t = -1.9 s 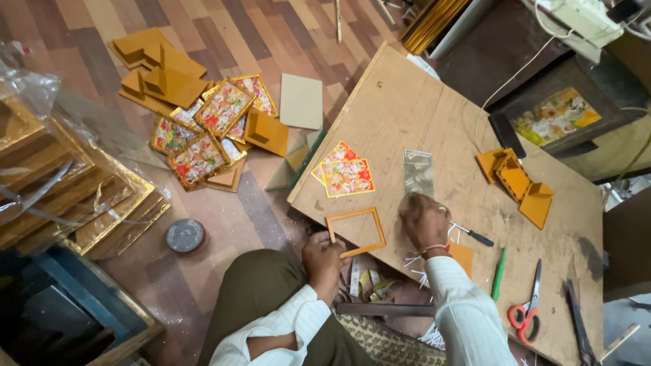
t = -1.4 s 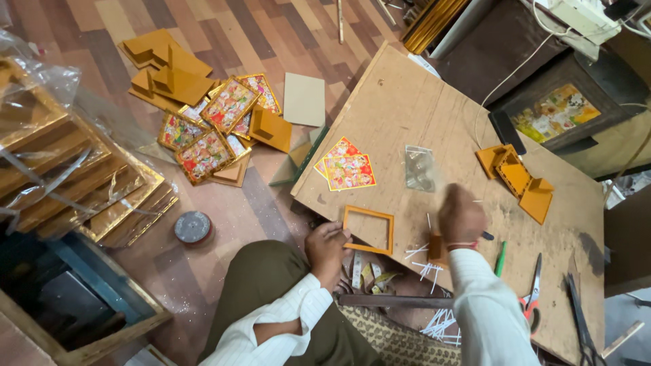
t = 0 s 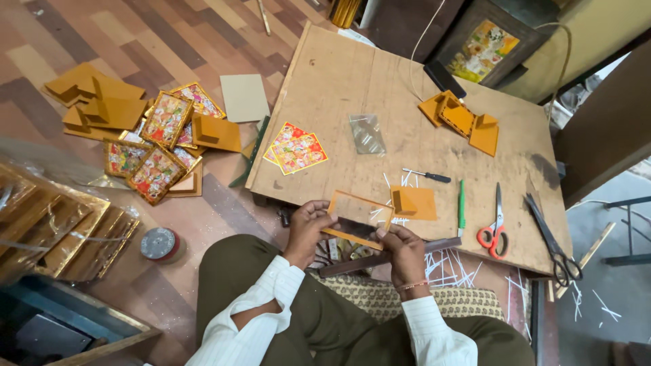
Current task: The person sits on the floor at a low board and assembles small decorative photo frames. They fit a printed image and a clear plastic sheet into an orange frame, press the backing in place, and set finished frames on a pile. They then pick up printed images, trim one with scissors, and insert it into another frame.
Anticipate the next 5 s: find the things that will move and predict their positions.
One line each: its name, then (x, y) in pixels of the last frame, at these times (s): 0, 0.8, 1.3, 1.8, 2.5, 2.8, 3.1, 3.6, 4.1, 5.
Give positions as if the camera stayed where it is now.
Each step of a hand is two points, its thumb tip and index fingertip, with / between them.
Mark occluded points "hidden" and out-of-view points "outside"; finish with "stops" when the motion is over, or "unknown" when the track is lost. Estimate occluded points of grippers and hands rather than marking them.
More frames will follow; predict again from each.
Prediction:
orange rectangular photo frame: (358, 220) (341, 233) (343, 238) (343, 239) (328, 207) (335, 209) (333, 203) (328, 203) stops
clear rectangular sheet: (361, 220) (343, 232) (345, 238) (345, 239) (329, 207) (337, 210) (333, 204) (330, 202) (330, 202) hidden
green-handled cutter: (461, 208) (461, 208) (461, 208) (461, 208) (461, 208) (452, 206) (476, 203) (406, 289) (425, 267) (387, 257)
long dark straightedge: (391, 257) (391, 257) (391, 257) (391, 257) (391, 257) (391, 257) (391, 257) (391, 257) (416, 268) (341, 247)
left hand: (336, 213)/(335, 204) (323, 216)/(326, 216) (325, 217)/(326, 220) (324, 218)/(325, 222) (313, 202)/(306, 194) (333, 217)/(330, 194) (340, 227)/(347, 204) (340, 221)/(343, 201) (337, 214)/(344, 208) (344, 234)/(352, 192)
right hand: (382, 233)/(379, 229) (374, 251)/(367, 240) (376, 255)/(371, 247) (375, 255)/(370, 246) (434, 221)/(444, 217) (445, 216)/(456, 218) (471, 208)/(473, 211) (406, 272)/(401, 272) (410, 268)/(407, 261) (371, 256)/(365, 262)

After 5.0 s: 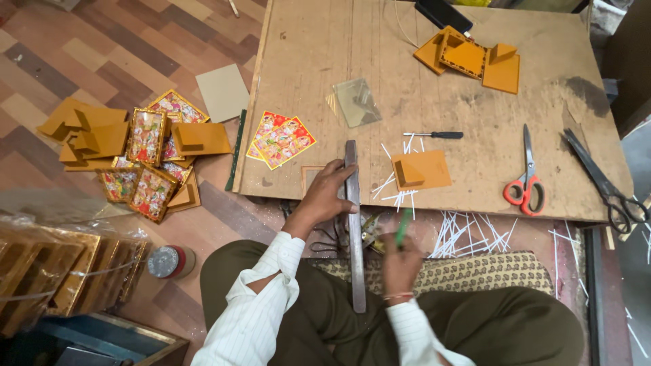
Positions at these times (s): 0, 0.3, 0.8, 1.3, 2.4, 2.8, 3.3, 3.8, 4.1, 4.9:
orange rectangular photo frame: (325, 187) (325, 187) (325, 187) (325, 187) (325, 187) (325, 187) (329, 184) (336, 181) (347, 183) (340, 185)
clear rectangular sheet: hidden hidden hidden hidden hidden hidden (332, 183) (342, 179) (351, 181) (355, 187)
green-handled cutter: (402, 230) (443, 230) (391, 218) (368, 192) (370, 204) (355, 236) (367, 207) (400, 188) (409, 198) (387, 231)
long dark straightedge: (354, 226) (355, 226) (355, 224) (355, 225) (355, 223) (353, 221) (389, 210) stops
left hand: (354, 212)/(354, 165) (354, 213)/(354, 164) (355, 211)/(355, 165) (356, 206)/(356, 163) (355, 209)/(355, 164) (354, 206)/(355, 160) (318, 193)/(304, 192) (325, 184)/(326, 177) (334, 185)/(337, 183) (338, 183)/(341, 180)
right hand: (387, 230)/(383, 237) (424, 220)/(419, 228) (382, 218)/(384, 204) (366, 191)/(369, 179) (368, 205)/(366, 199) (353, 238)/(369, 215) (366, 209)/(376, 198) (378, 192)/(378, 191) (391, 192)/(386, 189) (394, 204)/(396, 189)

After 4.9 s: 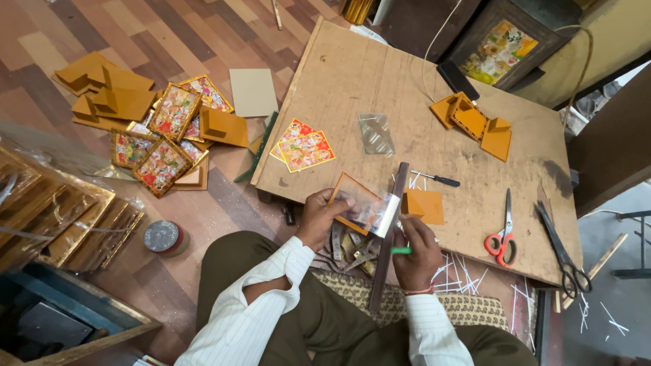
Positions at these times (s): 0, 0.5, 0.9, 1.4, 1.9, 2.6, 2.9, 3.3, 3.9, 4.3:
orange rectangular photo frame: (356, 203) (335, 200) (339, 205) (342, 205) (338, 205) (344, 209) (344, 208) (349, 203) (326, 199) (327, 192)
clear rectangular sheet: (366, 208) (390, 200) (371, 216) (372, 218) (370, 209) (374, 220) (377, 222) (374, 224) (342, 193) (354, 191)
green-handled cutter: (403, 250) (438, 228) (427, 232) (428, 234) (434, 236) (441, 228) (440, 227) (437, 231) (460, 193) (501, 90)
left hand: (350, 202)/(352, 200) (345, 192)/(348, 189) (352, 208)/(351, 202) (355, 212)/(354, 206) (351, 205)/(349, 199) (356, 214)/(353, 208) (357, 214)/(354, 208) (358, 219)/(355, 214) (336, 192)/(331, 189) (331, 187)/(333, 182)
right hand: (397, 232)/(403, 218) (405, 225)/(403, 221) (401, 232)/(396, 232) (403, 237)/(396, 240) (407, 233)/(401, 234) (415, 228)/(410, 228) (413, 227)/(412, 230) (414, 230)/(411, 231) (448, 174)/(443, 177) (470, 92)/(467, 102)

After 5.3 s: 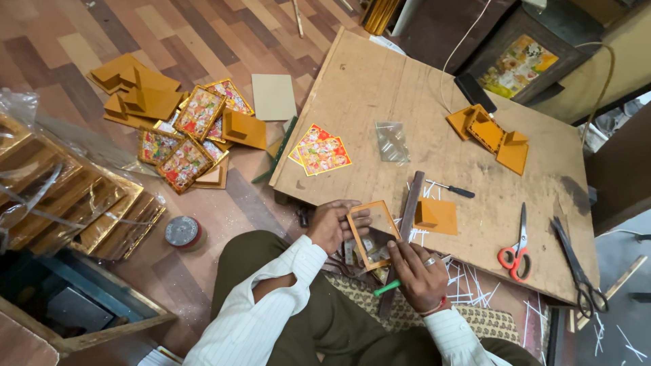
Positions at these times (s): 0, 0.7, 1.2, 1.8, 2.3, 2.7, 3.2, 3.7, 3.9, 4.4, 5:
orange rectangular photo frame: (374, 235) (374, 227) (385, 236) (380, 247) (373, 251) (371, 253) (374, 255) (373, 246) (385, 239) (391, 225) (383, 212)
clear rectangular sheet: (374, 235) (375, 225) (386, 236) (380, 247) (373, 251) (371, 253) (374, 255) (373, 246) (385, 239) (391, 224) (383, 210)
green-handled cutter: (391, 287) (427, 270) (436, 262) (442, 257) (433, 258) (432, 258) (429, 262) (425, 261) (433, 260) (412, 231) (393, 216)
left hand: (347, 205)/(358, 201) (355, 208)/(356, 199) (365, 218)/(364, 213) (373, 226)/(371, 226) (370, 229)/(375, 225) (371, 229)/(375, 229) (370, 230)/(374, 231) (366, 222)/(368, 225) (366, 233)/(367, 228) (367, 234)/(367, 222) (358, 225)/(358, 211)
right hand: (398, 256)/(392, 240) (406, 255)/(400, 254) (405, 255)/(408, 257) (411, 247)/(410, 246) (403, 253)/(400, 253) (400, 255)/(398, 255) (409, 246)/(400, 250) (394, 258)/(392, 258) (402, 255)/(403, 253) (383, 226)/(409, 234) (362, 213)/(417, 214)

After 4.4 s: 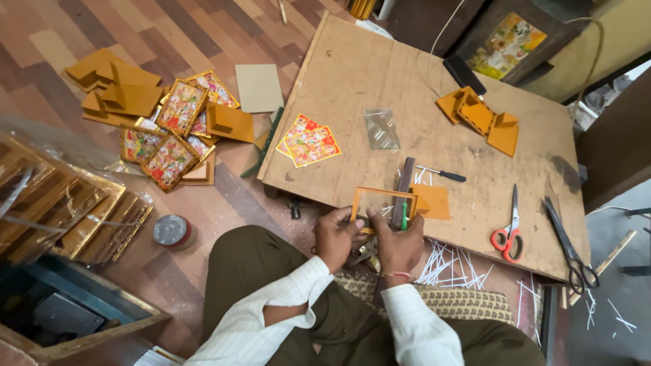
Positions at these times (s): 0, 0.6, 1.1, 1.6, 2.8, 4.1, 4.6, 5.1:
orange rectangular photo frame: (384, 211) (375, 199) (366, 199) (345, 195) (348, 196) (360, 196) (365, 210) (363, 208)
clear rectangular sheet: (384, 210) (375, 197) (366, 198) (345, 195) (355, 194) hidden hidden hidden
green-handled cutter: (404, 217) (385, 202) (443, 224) hidden (481, 219) stops
colorful printed picture card: (312, 146) (312, 146) (312, 146) (312, 146) (300, 167) (359, 197) (365, 208) (363, 208)
left hand: (360, 221)/(359, 210) (350, 213)/(350, 199) (346, 207)/(346, 194) (328, 208)/(321, 200) (315, 214)/(319, 204) (336, 200)/(331, 196) (342, 208)/(339, 202) (340, 208)/(337, 202)
right hand: (375, 212)/(402, 219) (354, 200)/(409, 199) (434, 206)/(427, 209) (465, 188)/(474, 183) (297, 192)/(291, 177) (390, 201)/(388, 208) (388, 222)/(384, 223) (388, 212)/(384, 215)

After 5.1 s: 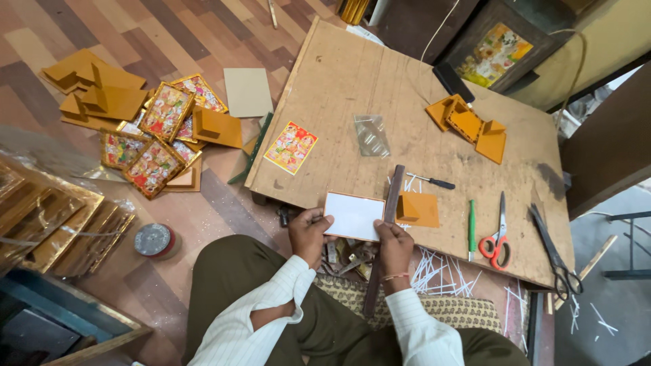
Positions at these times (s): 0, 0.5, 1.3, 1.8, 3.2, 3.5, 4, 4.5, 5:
orange rectangular photo frame: (354, 217) (348, 214) (341, 204) (338, 204) (310, 280) (308, 283) (302, 284) (312, 281) (349, 265)
colorful printed picture card: (354, 217) (348, 213) (322, 206) hidden hidden hidden hidden hidden hidden
orange backing board with stand: (417, 208) (417, 208) (349, 201) (338, 203) (310, 280) (309, 283) (302, 284) (312, 281) (349, 264)
left hand: (330, 217)/(328, 210) (325, 213)/(323, 209) (311, 208)/(315, 207) (313, 212)/(312, 206) (332, 264)/(331, 254) (327, 270)/(329, 259) (322, 267)/(323, 254) (327, 248)/(326, 247) (338, 259)/(340, 253)
right hand: (379, 221)/(375, 223) (381, 216)/(385, 219) (335, 218)/(345, 201) (326, 218)/(336, 202) (345, 275)/(336, 270) (349, 277)/(338, 273) (334, 277)/(335, 270) (342, 272)/(338, 264) (384, 247)/(375, 247)

